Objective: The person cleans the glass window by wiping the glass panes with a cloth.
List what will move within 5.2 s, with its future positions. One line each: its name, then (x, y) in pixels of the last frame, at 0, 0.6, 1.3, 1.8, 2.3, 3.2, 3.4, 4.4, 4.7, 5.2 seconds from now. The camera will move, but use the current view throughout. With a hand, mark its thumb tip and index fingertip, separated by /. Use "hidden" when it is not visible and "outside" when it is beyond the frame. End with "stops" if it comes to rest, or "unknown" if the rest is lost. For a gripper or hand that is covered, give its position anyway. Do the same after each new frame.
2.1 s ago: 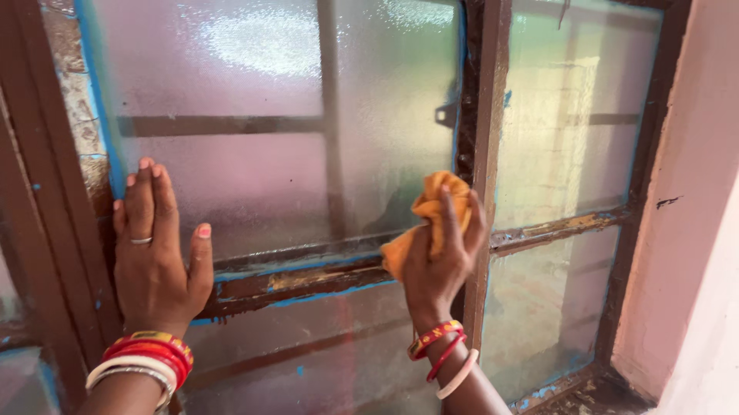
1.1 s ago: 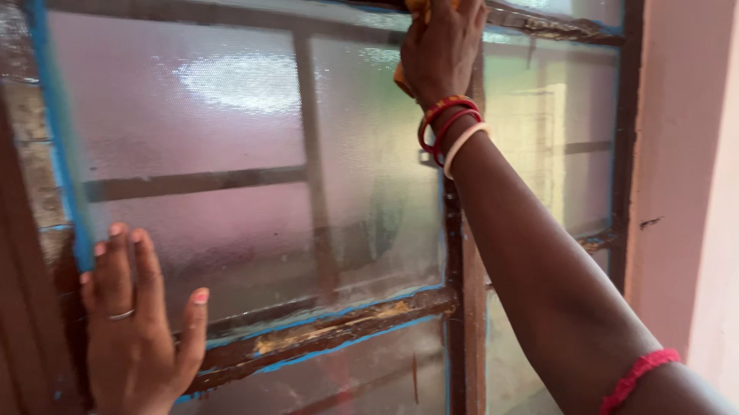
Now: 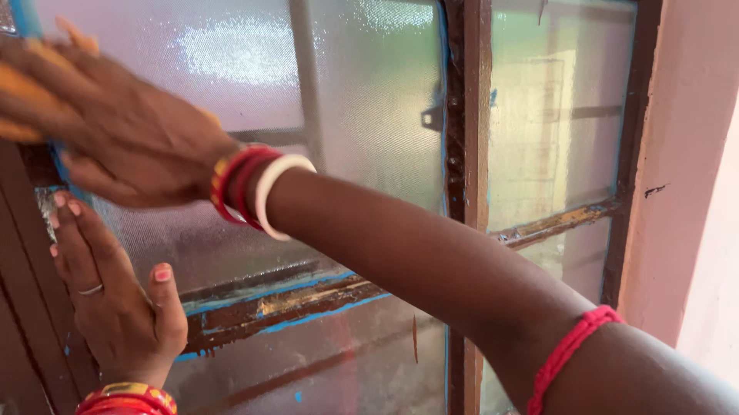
orange cloth: (58, 92) (165, 239) (233, 193) (168, 144) (121, 81) (226, 233) (126, 59) (149, 34) (180, 83) (132, 82)
left hand: (163, 260)/(76, 203) (157, 268)/(86, 208) (245, 227)/(232, 148) (185, 166)/(119, 84) (123, 116)/(102, 2) (202, 260)/(235, 187) (143, 107)/outside (154, 78)/outside (173, 114)/(164, 15) (133, 122)/(76, 2)
right hand: (66, 156)/outside (180, 132)/(139, 66) (226, 94)/(182, 35) (229, 99)/(185, 43) (234, 96)/(189, 40) (232, 94)/(185, 37) (234, 95)/(188, 36) (248, 90)/(211, 16) (247, 90)/(211, 19) (243, 93)/(206, 23)

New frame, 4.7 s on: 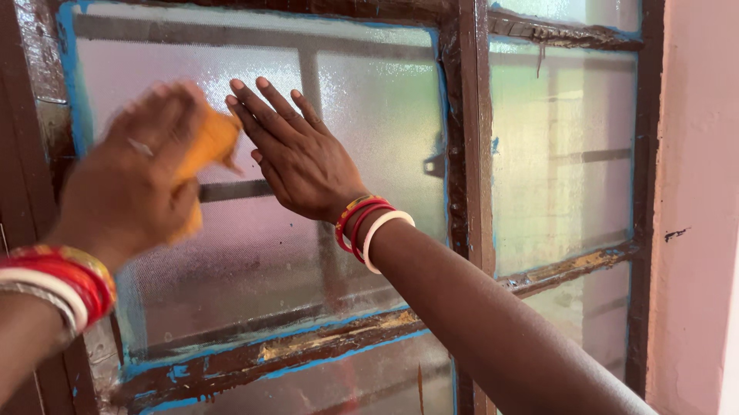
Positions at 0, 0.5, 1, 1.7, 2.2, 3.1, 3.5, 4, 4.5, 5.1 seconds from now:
orange cloth: (202, 150) (162, 151) (184, 245) (124, 230) (157, 330) (125, 188) (124, 164) (164, 108) (152, 89) (380, 59)
left hand: (194, 175)/(194, 98) (159, 183)/(126, 93) (145, 256)/(203, 192) (119, 268)/(118, 184) (136, 355)/(160, 283) (71, 155)/(59, 86) (114, 178)/(54, 93) (153, 187)/(114, 124) (155, 191)/(104, 125) (159, 192)/(102, 129)
right hand: (260, 154)/(233, 99) (256, 156)/(228, 102) (252, 156)/(222, 102) (246, 160)/(218, 105) unknown

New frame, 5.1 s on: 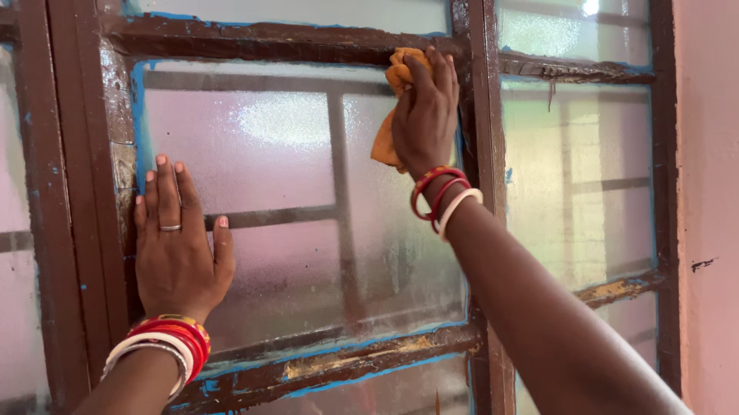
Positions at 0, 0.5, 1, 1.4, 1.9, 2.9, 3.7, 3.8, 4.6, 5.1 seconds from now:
orange cloth: (402, 101) (209, 119) (375, 117) (434, 144) (304, 173) (434, 233) (249, 240) (302, 209) (285, 159) (300, 114)
left hand: (218, 217)/(178, 167) (220, 222)/(181, 172) (221, 219)/(182, 169) (222, 218)/(181, 169) (216, 218)/(184, 172) (217, 221)/(182, 174) (202, 221)/(184, 174) (201, 222)/(181, 174) stops
right hand: (410, 86)/(408, 59) (197, 133)/(173, 101) (379, 110)/(365, 78) (435, 146)/(429, 115) (301, 197)/(289, 154) (438, 244)/(427, 207) (267, 253)/(240, 214) (311, 229)/(289, 192) (297, 172)/(269, 138) (298, 126)/(286, 93)

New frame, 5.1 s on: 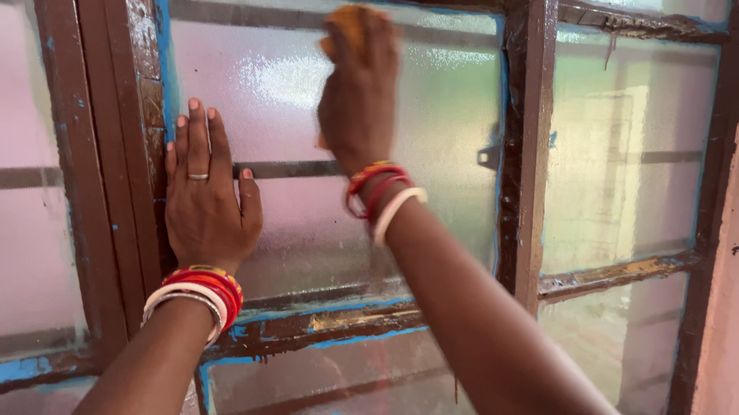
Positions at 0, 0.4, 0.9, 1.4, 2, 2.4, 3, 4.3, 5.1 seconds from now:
orange cloth: (349, 52) (206, 45) (381, 42) (480, 50) (246, 33) (243, 137) (277, 283) (328, 143) (416, 90)
left hand: (240, 171)/(209, 110) (241, 169)/(216, 120) (229, 171)/(203, 110) (253, 192)/(228, 125) (242, 186)/(213, 120) (213, 182)/(174, 114) (221, 178)/(180, 115) (267, 227)/(240, 178) (274, 230)/(248, 181)
right hand: (345, 67)/(336, 25) (193, 72)/(163, 17) (385, 36)/outside (474, 53)/(475, 17) (233, 41)/outside (238, 173)/(192, 147) (259, 337)/(213, 327) (347, 166)/(314, 148) (427, 100)/(401, 89)

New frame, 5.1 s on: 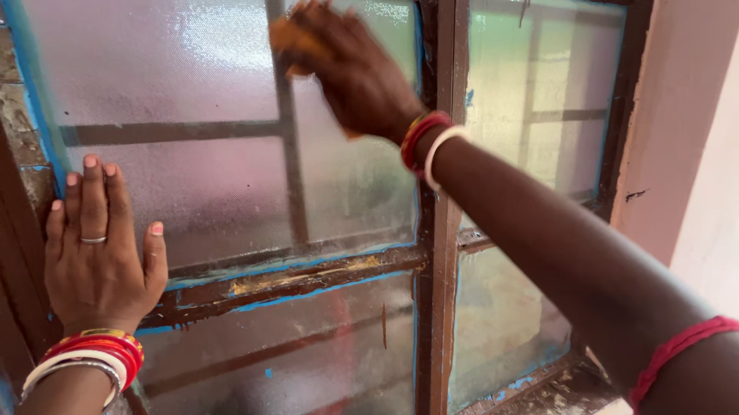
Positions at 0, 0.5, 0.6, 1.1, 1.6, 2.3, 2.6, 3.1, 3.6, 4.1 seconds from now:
orange cloth: (309, 55) (356, 63) (355, 91) (300, 243) (226, 262) (310, 260) (226, 288) (297, 299) (231, 320) (232, 346)
right hand: (325, 67)/(291, 55) (370, 84)/(338, 67) (375, 117)/(340, 102) (306, 279)/(270, 282) (234, 293)/(183, 296) (308, 297)/(274, 288) (230, 334)/(192, 327) (286, 346)/(251, 339) (205, 374)/(173, 369) (217, 404)/(177, 399)

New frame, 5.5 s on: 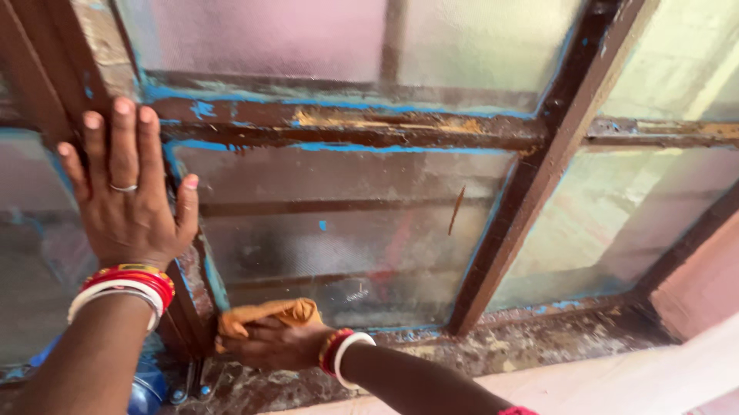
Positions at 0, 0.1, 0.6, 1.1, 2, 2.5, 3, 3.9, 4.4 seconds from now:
orange cloth: (268, 319) (271, 321) (274, 200) (312, 305) (453, 198) (349, 179) (439, 209) (386, 306) (294, 307)
right hand: (260, 358)/(236, 354) (270, 362)/(246, 359) (260, 243)/(223, 224) (312, 342)/(290, 342) (422, 217)/(408, 193) (327, 206)/(302, 187) (424, 197)/(453, 172) (380, 301)/(407, 287) (263, 327)/(274, 298)

